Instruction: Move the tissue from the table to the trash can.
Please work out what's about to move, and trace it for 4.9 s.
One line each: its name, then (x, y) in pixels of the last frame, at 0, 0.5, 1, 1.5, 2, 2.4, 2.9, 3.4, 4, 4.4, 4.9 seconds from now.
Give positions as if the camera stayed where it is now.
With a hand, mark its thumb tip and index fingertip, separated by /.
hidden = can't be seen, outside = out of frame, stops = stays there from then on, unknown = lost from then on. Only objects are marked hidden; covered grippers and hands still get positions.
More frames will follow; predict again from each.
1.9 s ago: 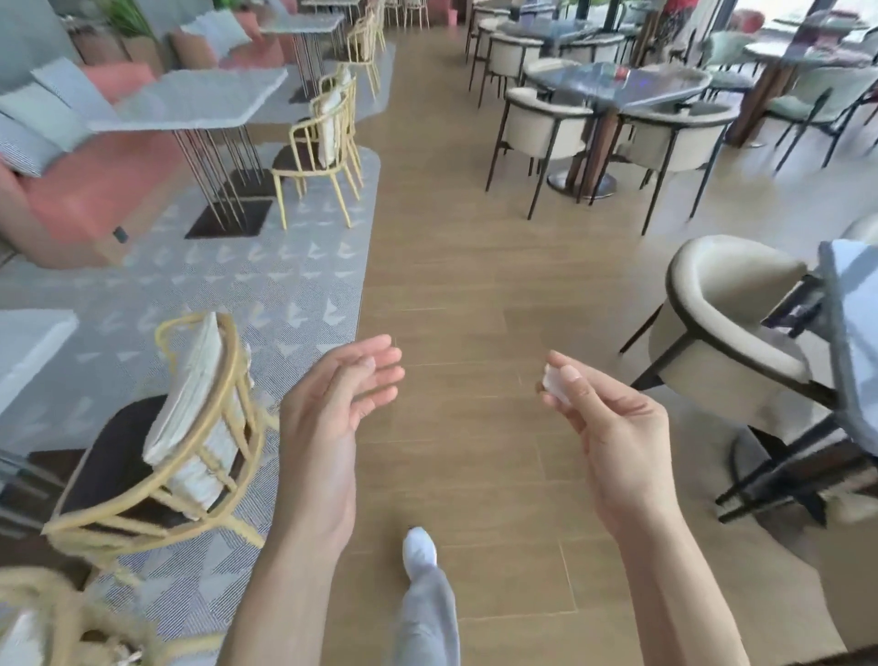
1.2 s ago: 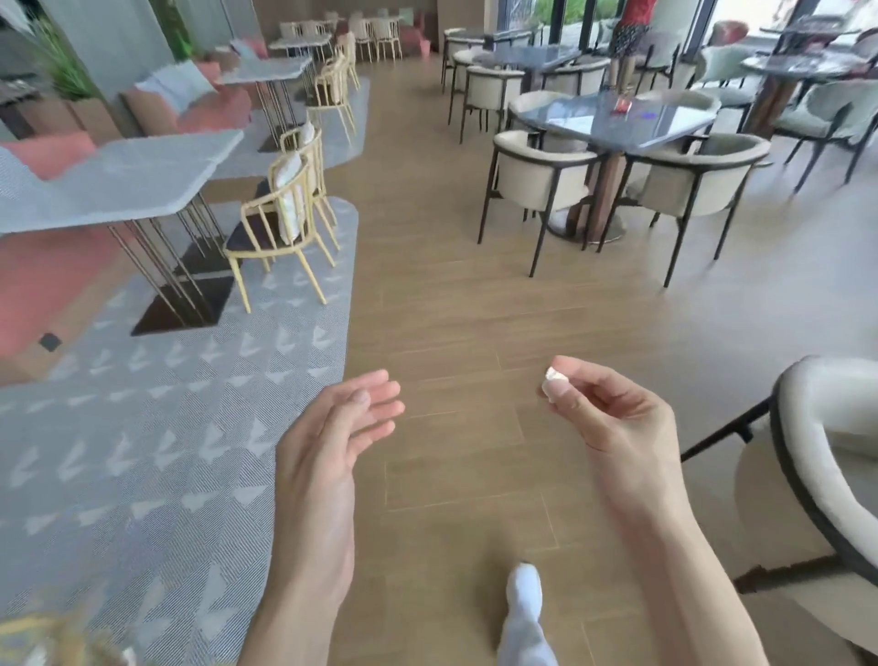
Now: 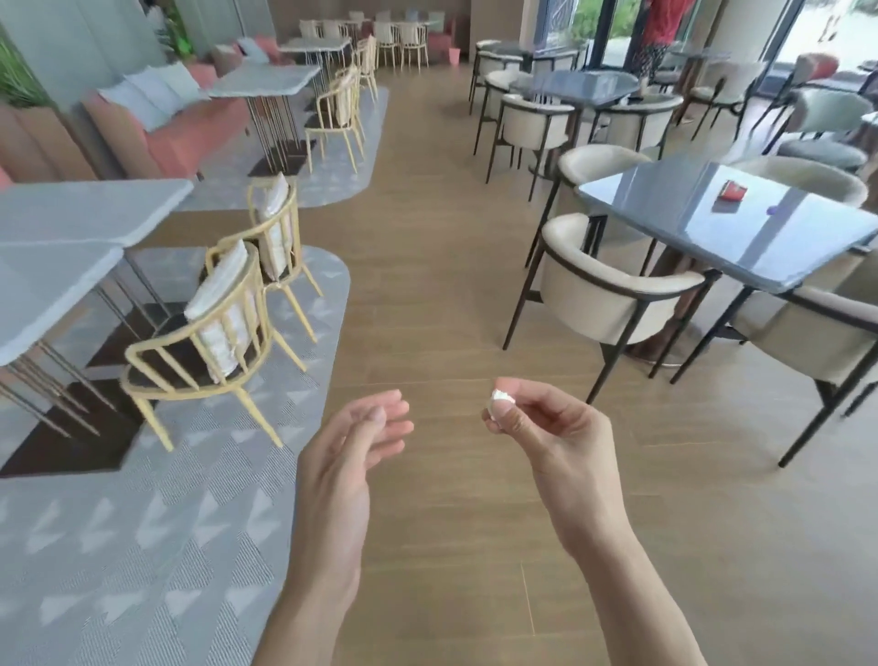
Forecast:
small crumpled white tissue: (501, 402) (513, 195) (479, 145) (458, 94) (460, 63) (453, 66) (445, 45) (446, 31) (431, 33) (429, 27) (432, 18)
left hand: (372, 417)/(400, 405) (417, 204)/(434, 197) (415, 147)/(425, 143) (411, 90)/(419, 86) (421, 58)/(425, 59) (421, 55)/(426, 53) (421, 35)/(426, 32) (423, 25)/(427, 23) (413, 25)/(416, 24) (413, 21)/(415, 20) (415, 15)/(417, 14)
right hand: (497, 401)/(495, 392) (513, 195)/(511, 192) (478, 146)/(477, 141) (457, 96)/(456, 93) (459, 64)/(459, 62) (452, 68)/(451, 65) (444, 46)/(444, 44) (446, 32)/(445, 30) (431, 34)/(430, 32) (428, 27)/(428, 26) (432, 18)/(432, 17)

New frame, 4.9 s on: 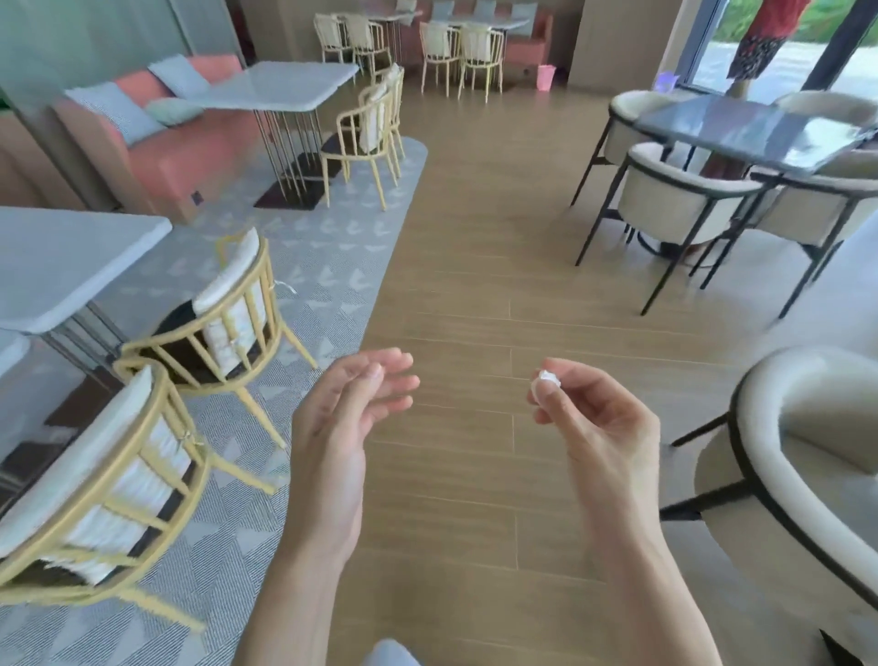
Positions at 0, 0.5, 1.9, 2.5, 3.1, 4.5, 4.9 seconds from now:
small crumpled white tissue: (546, 380) (500, 185) (473, 48) (487, 32) (500, 18) (515, 4) outside
left hand: (374, 370)/(396, 365) (406, 160)/(419, 159) (438, 35)/(443, 36) (457, 26)/(461, 25) (478, 12)/(482, 11) outside outside
right hand: (545, 380)/(544, 373) (500, 186)/(498, 181) (473, 48)/(473, 45) (487, 33)/(486, 31) (500, 19)/(500, 16) (515, 4)/(515, 3) outside

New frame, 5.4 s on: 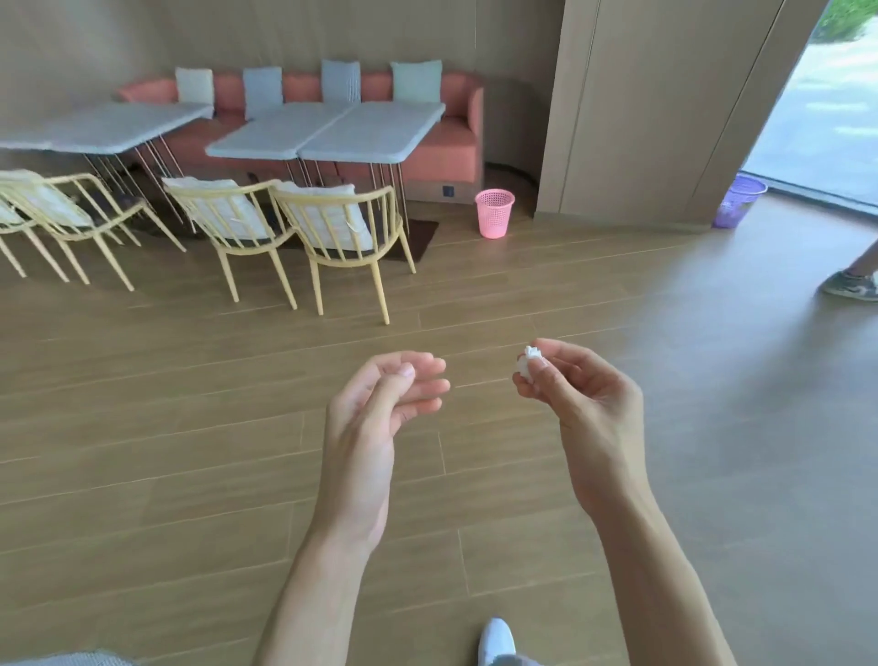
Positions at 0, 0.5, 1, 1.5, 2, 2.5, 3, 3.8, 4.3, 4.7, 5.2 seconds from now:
small crumpled white tissue: (530, 361) (529, 203) (530, 107) (537, 71) (530, 59) (526, 44) (513, 105) (495, 140) (495, 140) hidden hidden
left hand: (404, 374)/(431, 369) (463, 184)/(477, 184) (482, 90)/(492, 90) (497, 65)/(506, 63) (500, 59)/(507, 57) (495, 44)/(500, 42) (499, 102)/(502, 99) (487, 156)/(488, 157) (475, 85)/(478, 83) (479, 44)/(481, 44) (496, 24)/(493, 26)
right hand: (533, 358)/(532, 350) (529, 198)/(530, 197) (530, 105)/(529, 105) (538, 67)/(538, 66) (531, 59)/(529, 53) (525, 44)/(525, 43) (514, 106)/(512, 107) (501, 163)/(503, 167) (485, 87)/(482, 89) (486, 51)/(481, 49) (490, 35)/(486, 33)

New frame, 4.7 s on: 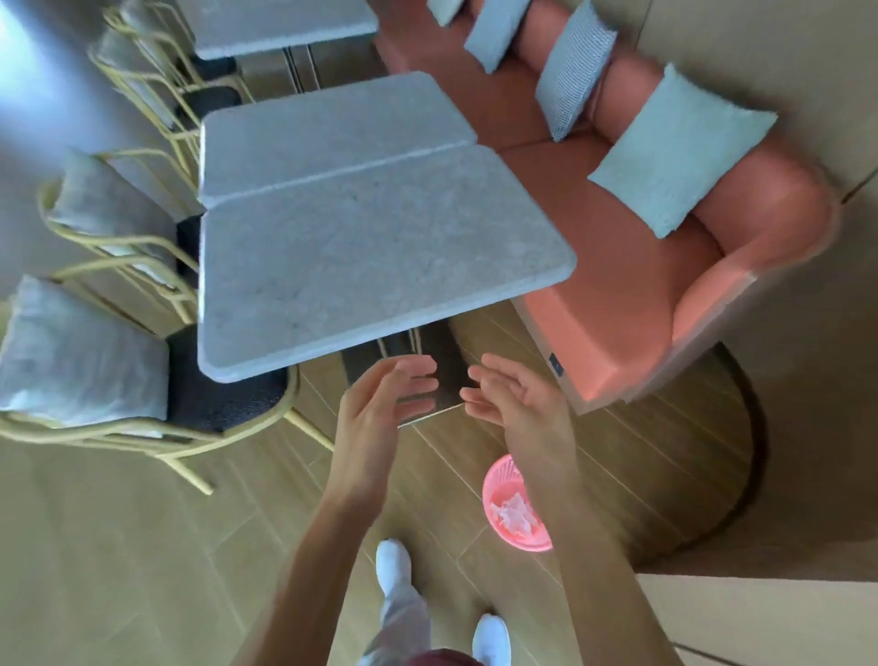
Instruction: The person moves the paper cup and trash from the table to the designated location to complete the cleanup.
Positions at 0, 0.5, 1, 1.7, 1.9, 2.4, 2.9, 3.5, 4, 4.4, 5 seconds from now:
left hand: (407, 374)/(435, 369) outside unknown
right hand: (486, 381)/(482, 357) (44, 587)/(5, 573) unknown

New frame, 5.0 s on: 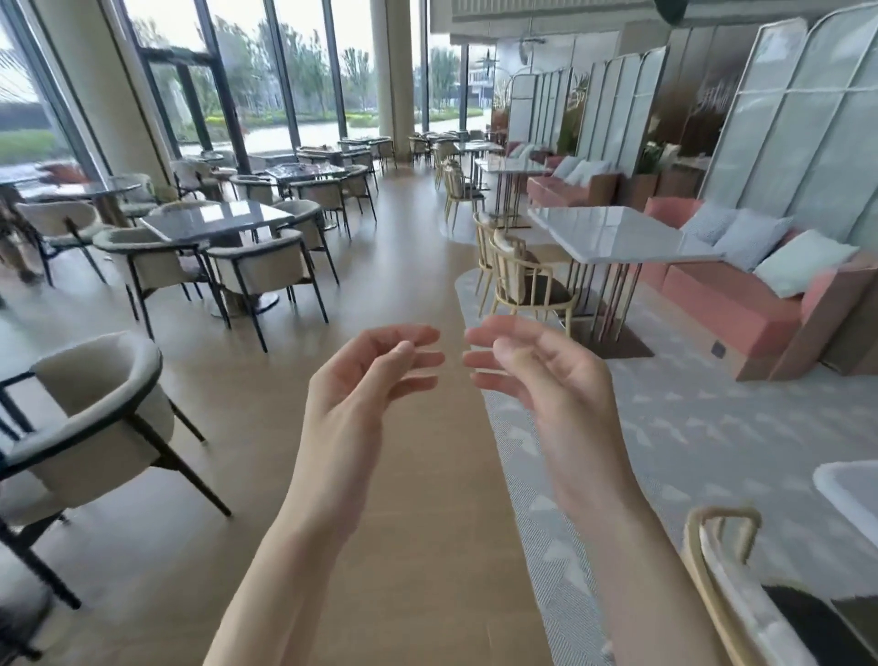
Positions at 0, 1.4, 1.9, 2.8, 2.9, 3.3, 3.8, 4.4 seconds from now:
left hand: (401, 350)/(433, 342) (455, 140)/(462, 138) (424, 134)/(429, 132) (429, 126)/(432, 125) (428, 129)/(432, 128) (422, 128)/(425, 128) stops
right hand: (502, 345)/(486, 329) (496, 142)/(493, 137) (452, 137)/(451, 135) (451, 129)/(449, 128) (450, 133)/(448, 131) (441, 130)/(440, 130) stops

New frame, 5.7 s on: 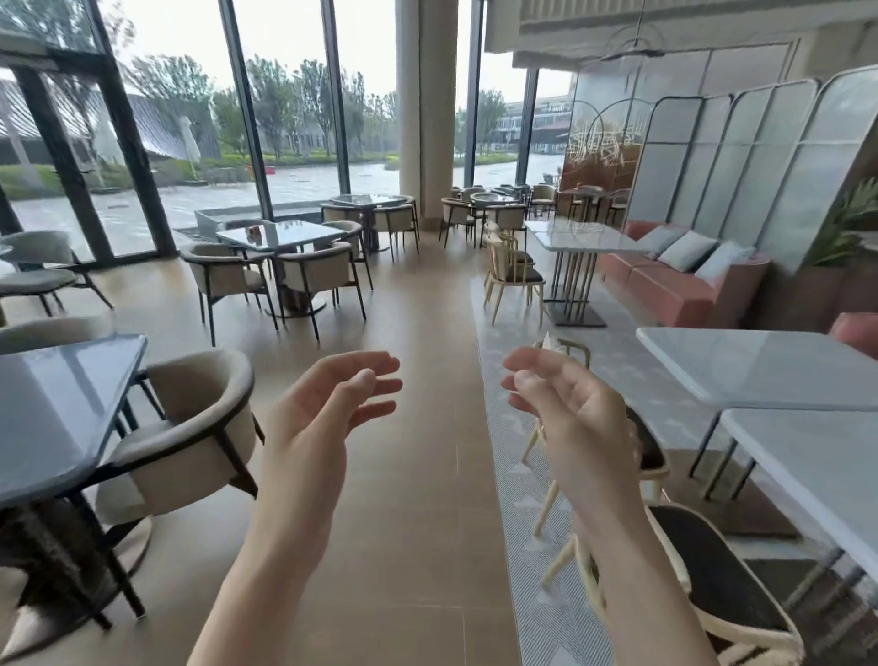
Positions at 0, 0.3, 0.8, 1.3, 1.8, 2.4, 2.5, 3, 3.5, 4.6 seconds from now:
left hand: (361, 381)/(389, 365) (373, 247)/(386, 240) (383, 193)/(392, 192) (372, 169)/(377, 168) (391, 161)/(395, 158) (410, 157)/(414, 155) (408, 152)/(411, 152) (402, 154)/(405, 153) (413, 157)/(416, 156) (454, 154)/(455, 154)
right hand: (518, 373)/(506, 358) (437, 241)/(438, 233) (428, 186)/(434, 184) (400, 172)/(400, 172) (412, 158)/(413, 156) (426, 157)/(425, 156) (423, 154)/(422, 153) (414, 157)/(413, 154) (425, 157)/(424, 156) (466, 156)/(465, 155)

